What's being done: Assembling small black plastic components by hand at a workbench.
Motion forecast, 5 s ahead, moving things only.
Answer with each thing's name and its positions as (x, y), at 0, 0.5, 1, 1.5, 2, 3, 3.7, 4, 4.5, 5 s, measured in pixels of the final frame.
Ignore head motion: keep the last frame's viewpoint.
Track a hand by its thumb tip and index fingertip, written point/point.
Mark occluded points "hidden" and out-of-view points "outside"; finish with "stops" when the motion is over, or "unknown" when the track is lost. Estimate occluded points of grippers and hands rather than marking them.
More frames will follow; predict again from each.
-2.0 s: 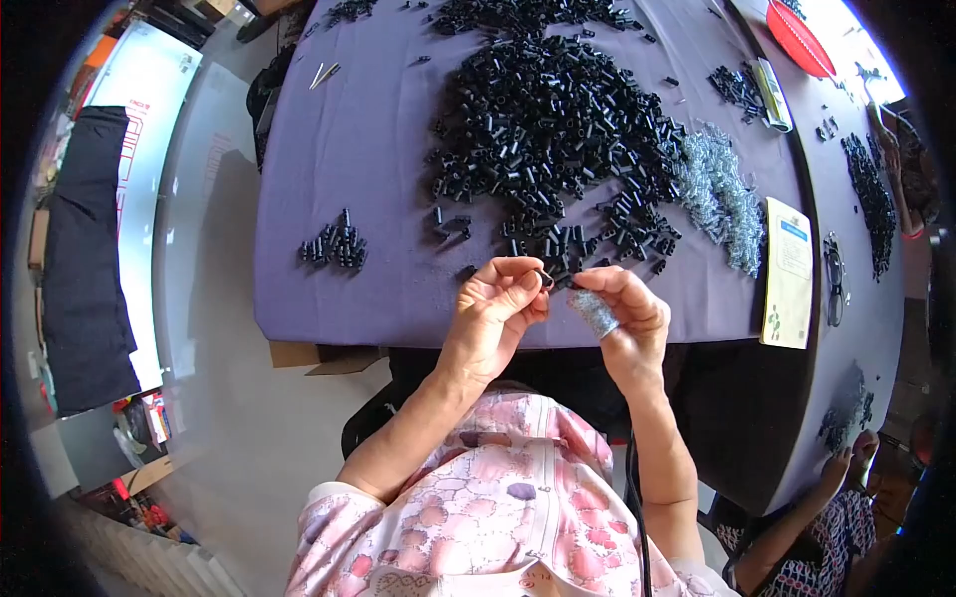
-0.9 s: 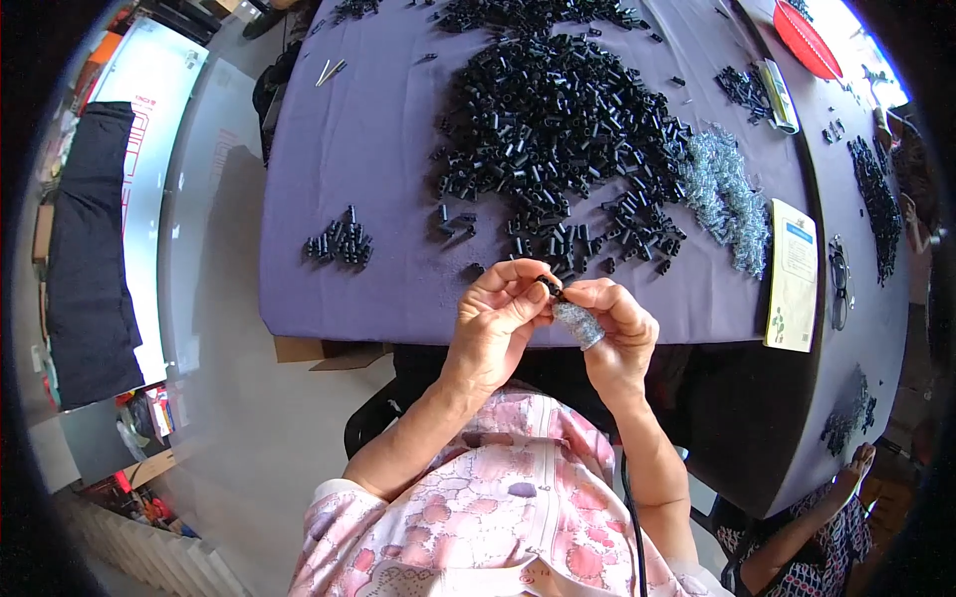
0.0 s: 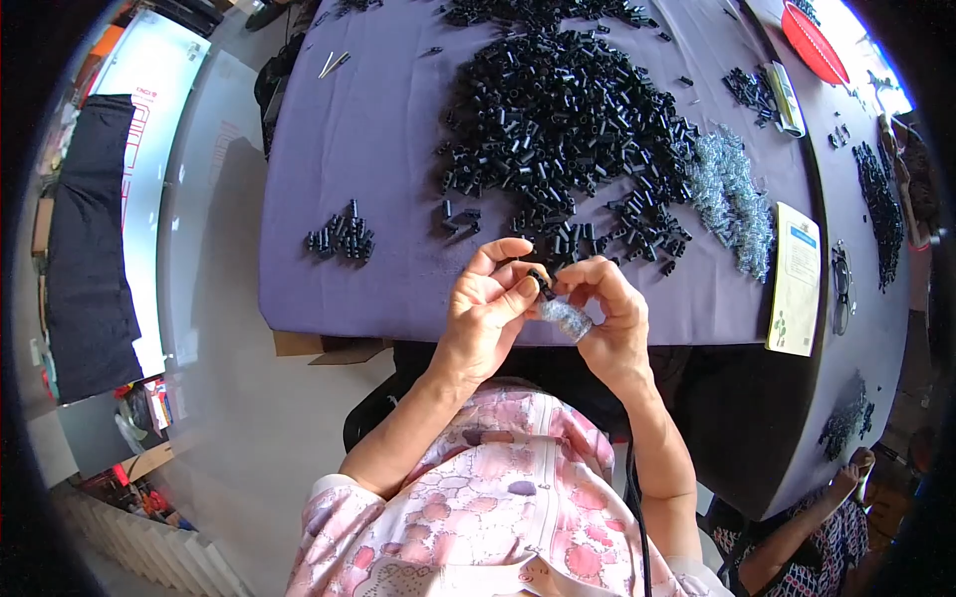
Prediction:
black plastic clip assembly: (542, 285) (548, 310) (553, 309) (550, 307) (466, 279) (368, 236) hidden hidden hidden hidden
left hand: (528, 280)/(524, 246) (541, 307)/(526, 260) (543, 310)/(534, 266) (539, 309)/(530, 269) (458, 275)/(454, 263) (384, 239)/(365, 226) (449, 234)/(443, 222) (452, 238)/(445, 233) (449, 227)/(447, 212) (451, 202)/(446, 195)
right hand: (547, 311)/(558, 282) (538, 347)/(534, 295) (538, 332)/(542, 298) (537, 326)/(539, 298) (718, 269)/(714, 249) (722, 246)/(717, 234) (724, 277)/(724, 246) (712, 283)/(710, 251) (706, 290)/(703, 258) (699, 294)/(699, 262)

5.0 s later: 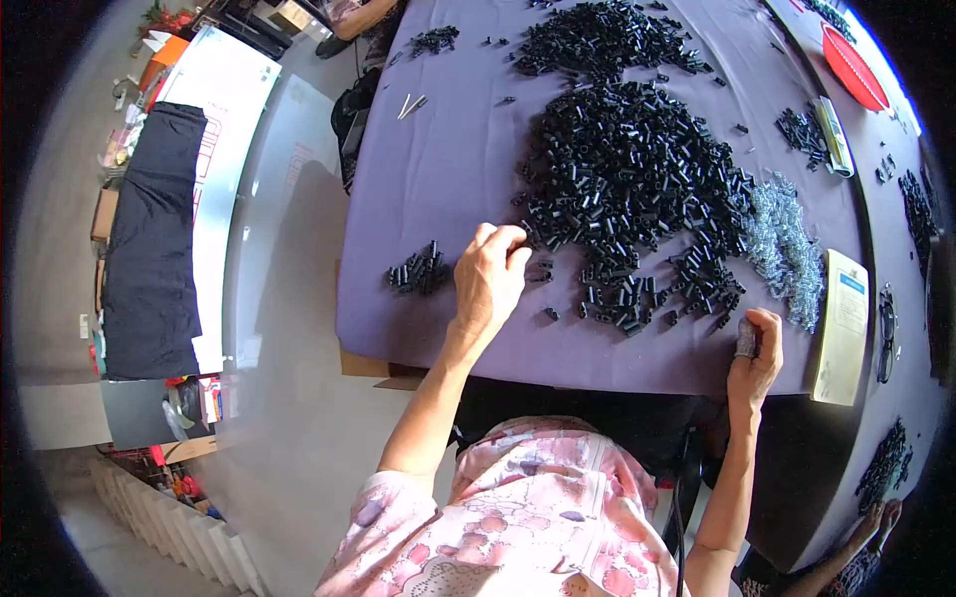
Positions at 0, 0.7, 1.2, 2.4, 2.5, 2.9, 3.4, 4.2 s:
small black plastic part: hidden hidden hidden hidden hidden hidden (558, 286) (607, 343)
left hand: (525, 250)/(520, 243) (567, 246)/(560, 228) (575, 252)/(574, 233) (566, 256)/(573, 242) (566, 258)/(572, 244) (557, 261)/(555, 247) (551, 286)/(550, 276) (605, 350)/(611, 335)
right hand: (751, 345)/(752, 314) (749, 347)/(749, 316) (748, 347)/(750, 317) (748, 351)/(747, 317) (746, 352)/(745, 316) (746, 345)/(742, 314) (747, 346)/(745, 314) (639, 366)/(627, 337)

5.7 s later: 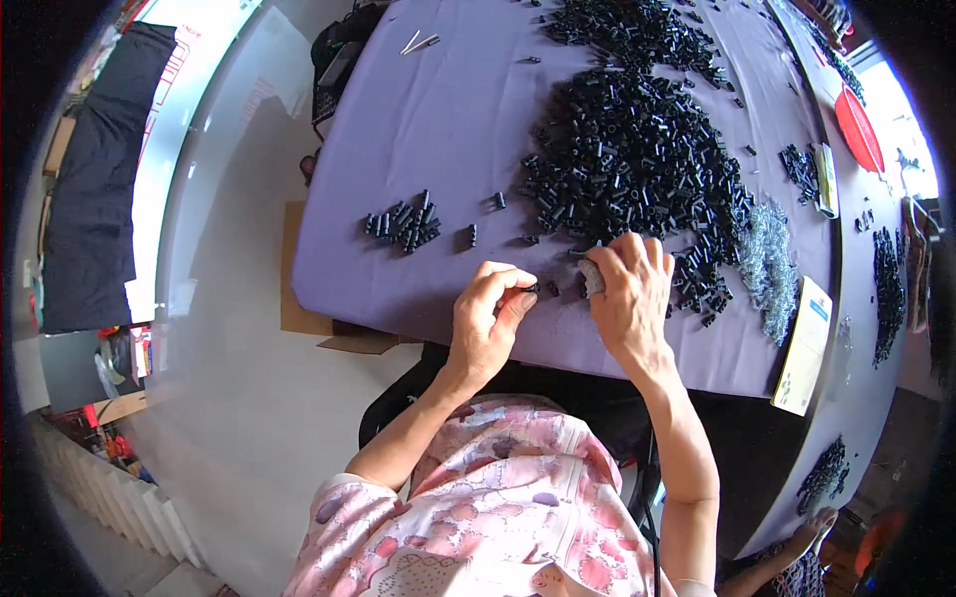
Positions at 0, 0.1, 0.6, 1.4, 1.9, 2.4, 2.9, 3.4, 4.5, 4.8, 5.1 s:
small black plastic part: (530, 288) (533, 288) (542, 288) (559, 298) (574, 302) (583, 306) (589, 309) (591, 307) (598, 325) (593, 315) (593, 312)
small black plastic part: hidden hidden (602, 265) (575, 298) (584, 312) (591, 316) (597, 317) (597, 314) (603, 330) (597, 321) (597, 324)
left hand: (534, 295)/(528, 282) (537, 295)/(531, 282) (538, 293)/(539, 281) (556, 304)/(561, 291) (565, 308)/(571, 285) (571, 310)/(575, 289) (583, 314)/(586, 296) (587, 315)/(591, 296) (596, 333)/(601, 317) (586, 320)/(591, 299) (580, 308)/(582, 289)
right hand: (607, 279)/(596, 254) (604, 267)/(597, 253) (625, 294)/(610, 258) (592, 320)/(583, 295) (589, 334)/(592, 312) (596, 334)/(598, 314) (604, 330)/(605, 318) (601, 326)/(604, 316) (606, 338)/(607, 324) (598, 336)/(603, 319) (598, 348)/(609, 325)

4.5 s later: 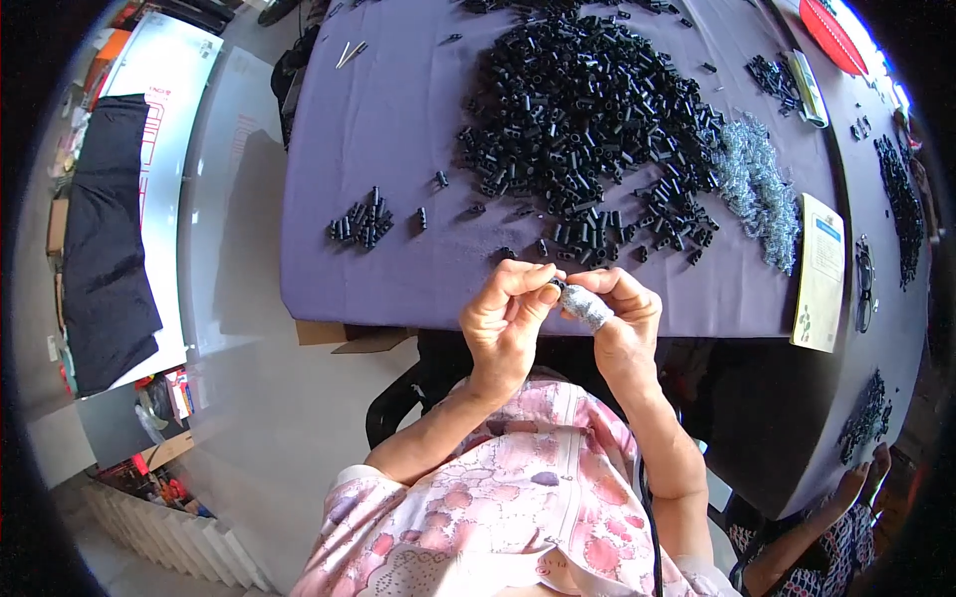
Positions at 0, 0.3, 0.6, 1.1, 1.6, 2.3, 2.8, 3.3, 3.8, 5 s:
left hand: (554, 291)/(553, 273) (541, 278)/(541, 255) (534, 267)/(533, 248) (549, 285)/(548, 255) (541, 277)/(548, 259) (546, 286)/(561, 258) (551, 274)/(571, 263) stops
right hand: (571, 294)/(569, 279) (561, 293)/(563, 275) (563, 306)/(570, 279) (563, 305)/(569, 280) (562, 314)/(570, 291) (567, 316)/(582, 295) (570, 311)/(581, 297) (571, 304)/(586, 290) (571, 304)/(570, 290) (567, 304)/(569, 287)

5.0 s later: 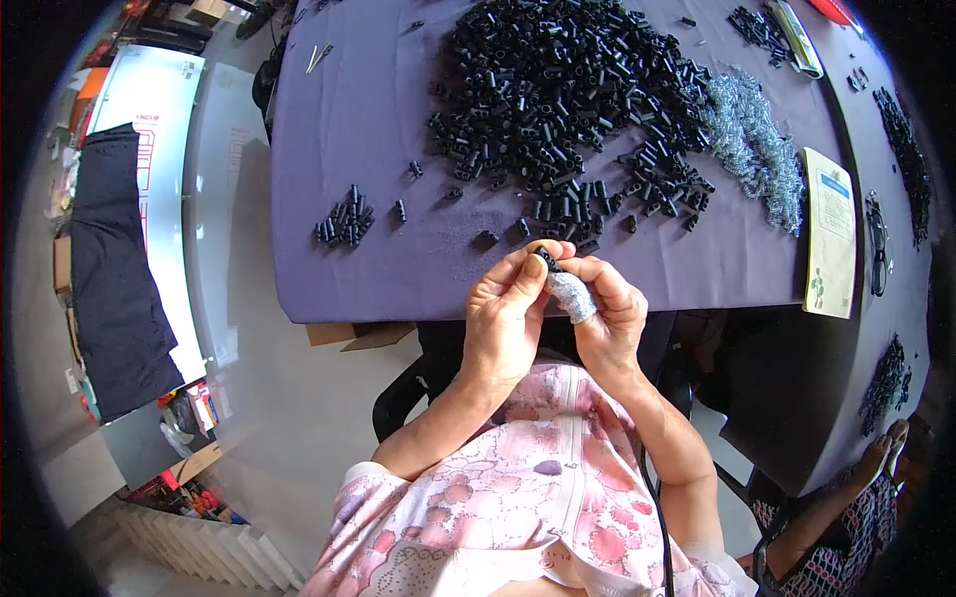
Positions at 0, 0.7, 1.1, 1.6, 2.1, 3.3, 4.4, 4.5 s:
small black plastic part: (545, 258) (553, 273) (558, 278) (559, 282) (547, 287) (390, 229) hidden hidden
small black plastic part: (485, 239) (485, 239) (485, 239) (485, 239) (485, 239) (485, 239) (510, 248) (517, 248)
left hand: (529, 262)/(551, 245) (534, 264)/(557, 266) (542, 271)/(568, 267) (541, 272)/(562, 270) (533, 277)/(552, 278) (404, 226)/(389, 219) (512, 255)/(504, 241) (518, 255)/(510, 240)
right hand: (555, 285)/(555, 267) (542, 306)/(541, 236) (543, 311)/(545, 259) (547, 304)/(557, 270) (553, 305)/(541, 269) (763, 215)/(747, 193) (732, 220)/(737, 195) (736, 222)/(740, 197)

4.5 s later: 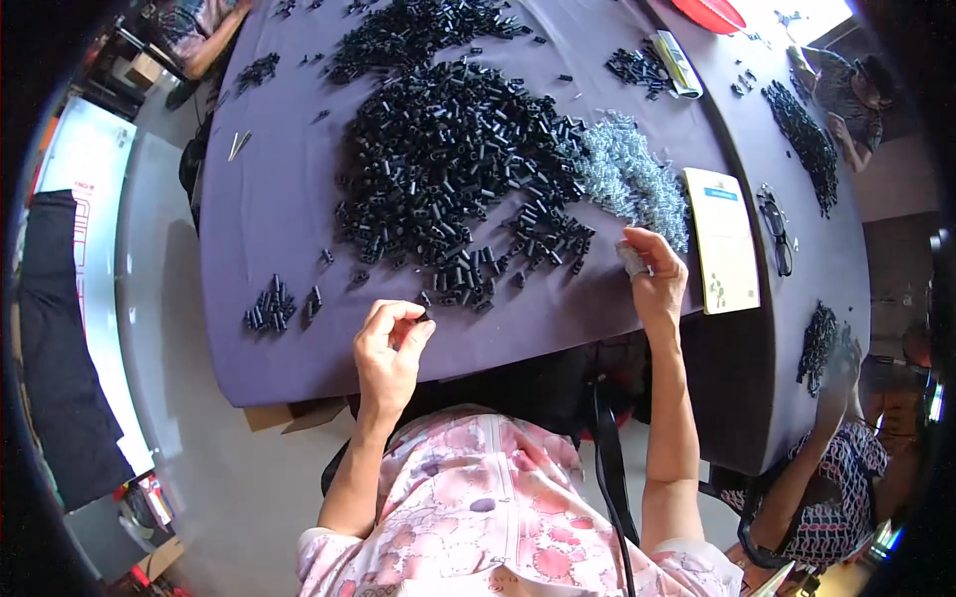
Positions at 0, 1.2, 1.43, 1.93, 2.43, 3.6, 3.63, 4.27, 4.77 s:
small black plastic part: (423, 316) (520, 303) (513, 304) (496, 314) (494, 318) (488, 330) (486, 329) (377, 324) (380, 323)
small metal spring: hidden hidden hidden (524, 318) (514, 322) (501, 325) (500, 324) (397, 323) (403, 322)
left hand: (427, 323)/(418, 310) (519, 294)/(520, 302) (507, 293)/(511, 301) (506, 318)/(509, 305) (503, 325)/(496, 296) (484, 321)/(492, 315) (484, 323)/(491, 316) (378, 316)/(386, 311) (382, 315)/(390, 309)
right hand: (626, 253)/(625, 230) (626, 257)/(625, 230) (599, 276)/(597, 249) (545, 319)/(531, 299) (526, 334)/(520, 315) (508, 342)/(504, 327) (506, 344)/(502, 329) (469, 289)/(448, 273) (474, 288)/(437, 264)

